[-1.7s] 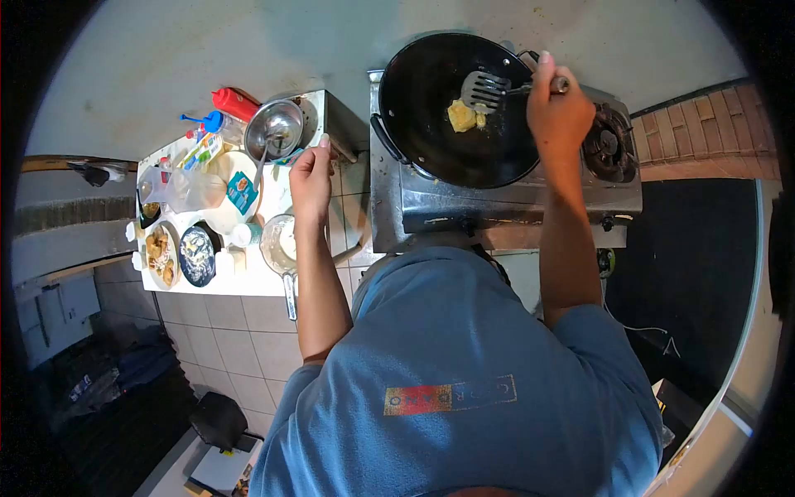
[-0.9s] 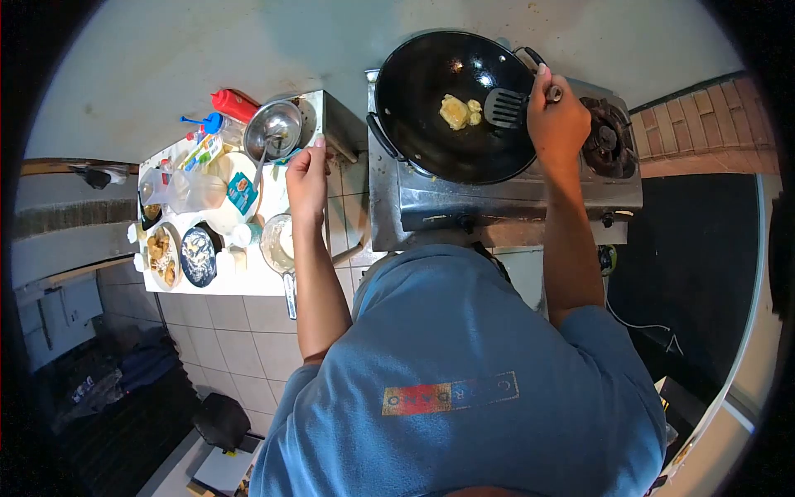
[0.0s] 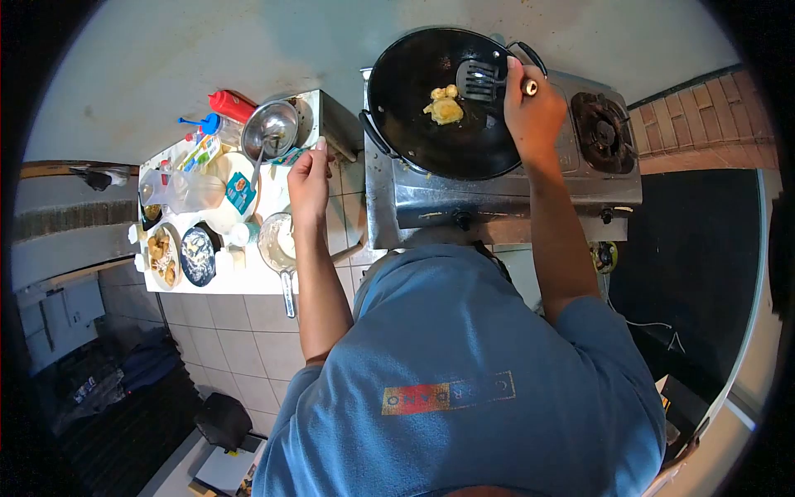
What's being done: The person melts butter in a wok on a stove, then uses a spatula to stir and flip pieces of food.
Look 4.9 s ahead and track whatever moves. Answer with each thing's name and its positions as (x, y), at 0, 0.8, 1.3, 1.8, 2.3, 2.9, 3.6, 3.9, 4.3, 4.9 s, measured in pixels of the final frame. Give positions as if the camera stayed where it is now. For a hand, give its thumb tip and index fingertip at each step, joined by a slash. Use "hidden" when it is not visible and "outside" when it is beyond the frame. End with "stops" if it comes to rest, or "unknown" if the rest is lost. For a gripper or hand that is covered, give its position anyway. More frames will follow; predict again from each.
slotted metal spatula: (494, 83) (521, 110) (512, 106) (525, 101) (499, 97) (493, 101) (516, 85) (517, 91) (518, 93) (505, 113)
right hand: (510, 60)/(518, 76) (533, 64)/(540, 84) (527, 46)/(537, 69) (536, 52)/(544, 74) (511, 43)/(525, 63) (504, 38)/(516, 60) (512, 30)/(520, 50) (507, 33)/(513, 48) (514, 32)/(522, 52) (531, 53)/(532, 76)

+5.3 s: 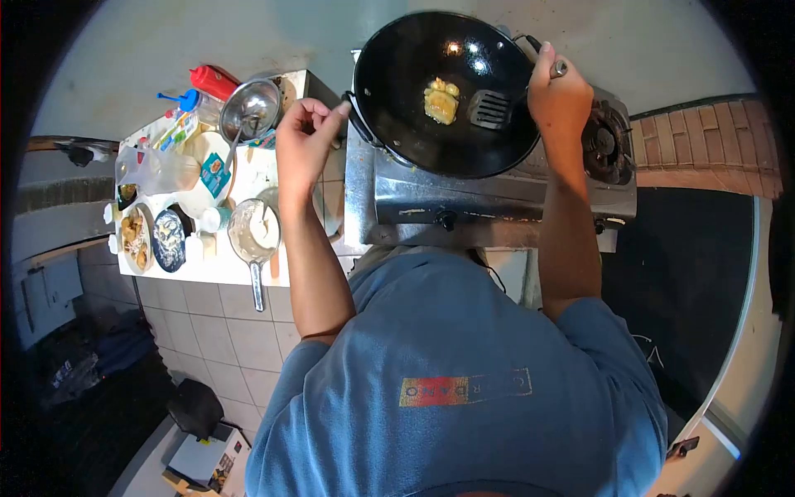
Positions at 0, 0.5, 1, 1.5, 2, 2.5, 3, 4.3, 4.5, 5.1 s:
slotted metal spatula: (512, 102) (504, 113) (511, 99) (498, 52) (504, 94) (505, 96) (515, 92) (517, 90) (514, 95) (516, 104)
small garlic clove: (452, 89) (452, 89) (450, 86) (432, 81) (442, 82) stops
small garlic clove: (439, 84) (439, 84) (437, 81) (421, 89) stops
left hand: (342, 104)/(334, 119) (336, 105)/(338, 118) (333, 102)/(334, 113) (333, 98)/(336, 109) (331, 94)/(335, 107) (334, 100)/(338, 113) (341, 102)/(344, 117) (351, 104)/(350, 122) (351, 102)/(349, 122) (349, 102)/(344, 126)
right hand: (545, 45)/(544, 70) (542, 48)/(541, 78) (540, 45)/(541, 72) (529, 17)/(533, 44) (544, 36)/(544, 59) (539, 36)/(544, 65) (541, 34)/(546, 59) (548, 39)/(550, 62) (540, 42)/(544, 65) (548, 48)/(550, 76)

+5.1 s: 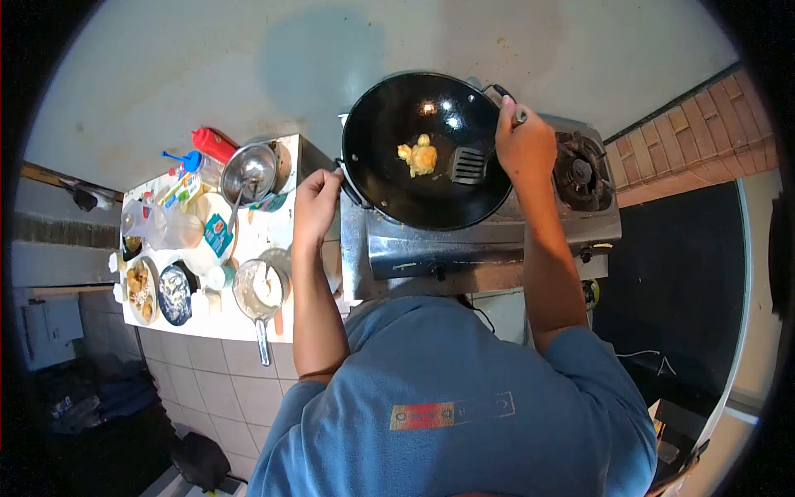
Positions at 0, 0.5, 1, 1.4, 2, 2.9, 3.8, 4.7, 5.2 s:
slotted metal spatula: (486, 155) (480, 148) (485, 150) (479, 149) (468, 131) (466, 122) (476, 138) (475, 148) (477, 158)
large golden piece of food: (422, 159) (422, 159) (422, 159) (422, 159) (422, 160) (438, 155) (418, 148) (419, 156) (422, 154)
small garlic clove: (424, 140) (424, 140) (424, 140) (424, 140) (422, 142) (417, 150) (400, 164) (403, 177) (406, 176)
small garlic clove: (404, 152) (404, 152) (404, 152) (404, 152) (404, 153) (416, 161) (413, 168) (421, 173) (423, 172)
left hand: (339, 168)/(336, 191) (329, 174)/(331, 191) (333, 181)/(338, 193) (333, 176)/(336, 194) (329, 170)/(335, 198) (324, 162)/(333, 191) (315, 161)/(328, 189) stops
right hand: (508, 97)/(514, 122) (500, 89)/(508, 113) (497, 86)/(505, 109) (504, 86)/(508, 109) (497, 88)/(500, 112) (478, 93)/(491, 108) (493, 88)/(505, 115) (499, 84)/(507, 113) (502, 87)/(510, 115)

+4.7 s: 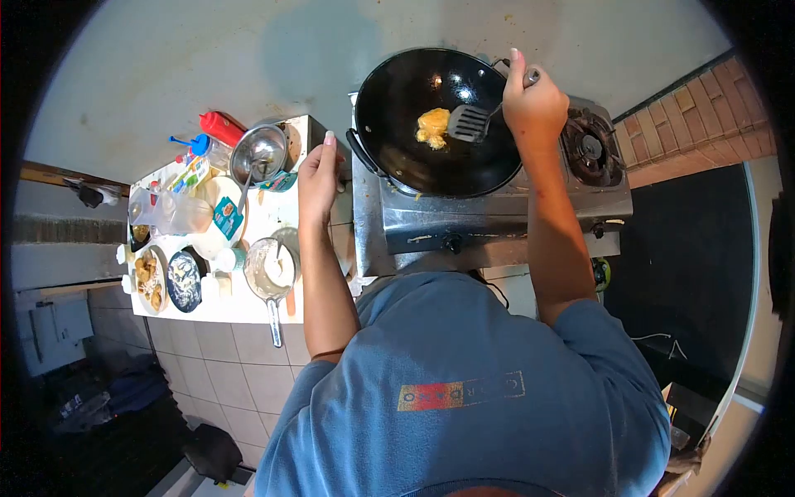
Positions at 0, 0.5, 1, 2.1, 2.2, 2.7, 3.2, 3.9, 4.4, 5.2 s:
slotted metal spatula: (489, 114) (492, 124) (499, 123) (499, 123) (492, 117) (490, 125) (495, 113) (473, 123) (476, 134) (475, 124)
large golden piece of food: (434, 123) (437, 120) (437, 120) (437, 120) (437, 120) (437, 120) (437, 118) (446, 112) (442, 126) (451, 117)
right hand: (511, 52)/(519, 81) (513, 56)/(522, 83) (510, 58)/(516, 81) (510, 58)/(518, 85) (516, 56)/(522, 84) (512, 56)/(516, 81) (512, 86)/(517, 103) (493, 121)/(500, 126) (526, 113)/(517, 125) (494, 132)/(501, 132)

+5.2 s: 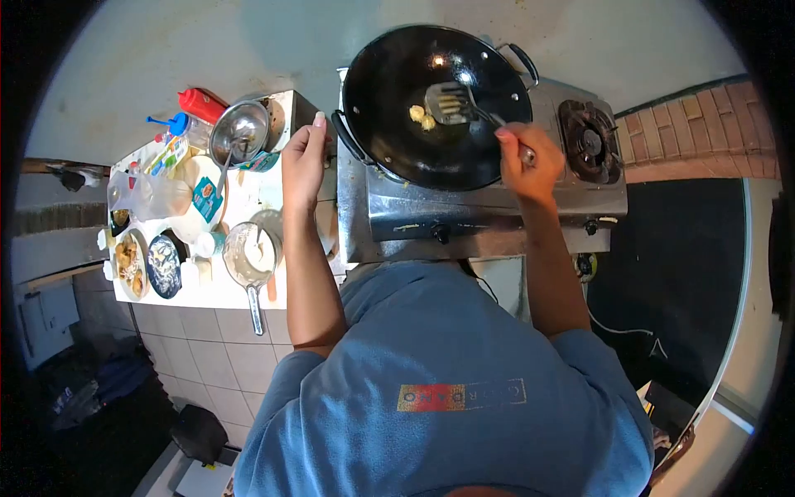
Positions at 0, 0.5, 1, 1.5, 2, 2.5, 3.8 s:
slotted metal spatula: (477, 114) (481, 124) (475, 116) (485, 120) (478, 110) (493, 100) (510, 88)
large golden piece of food: (450, 103) (447, 94) (442, 93) (443, 94) (446, 100) (447, 87) (436, 104)
right hand: (498, 125)/(505, 126) (531, 110)/(521, 123) (536, 115)/(524, 125) (520, 128)/(521, 130) (488, 121)/(498, 123) (504, 111)/(513, 115) (525, 34)/(531, 58)

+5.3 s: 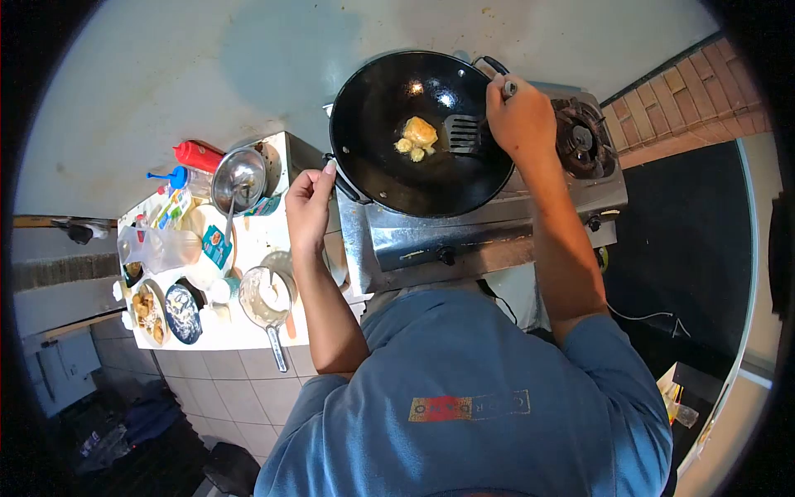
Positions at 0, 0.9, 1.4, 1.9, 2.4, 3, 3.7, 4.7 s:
slotted metal spatula: (479, 124) (483, 119) (460, 129) (473, 116) (478, 111) (482, 99) (458, 110) (504, 100)
small garlic clove: (404, 145) (404, 145) (395, 148) (408, 148) (425, 157) stops
small garlic clove: (416, 154) (416, 154) (415, 158) (422, 152) (436, 150) stops
left hand: (329, 163)/(331, 182) (319, 167)/(323, 188) (317, 167)/(321, 187) (314, 166)/(317, 187) (304, 167)/(308, 189) (302, 174)/(307, 194) (334, 171)/(333, 189) (337, 210)/(346, 233)
right hand: (498, 76)/(502, 87) (505, 67)/(509, 84) (493, 71)/(493, 86) (527, 62)/(523, 84) (522, 62)/(518, 85) (527, 63)/(524, 86) (499, 86)/(496, 98) (538, 84)/(527, 81)

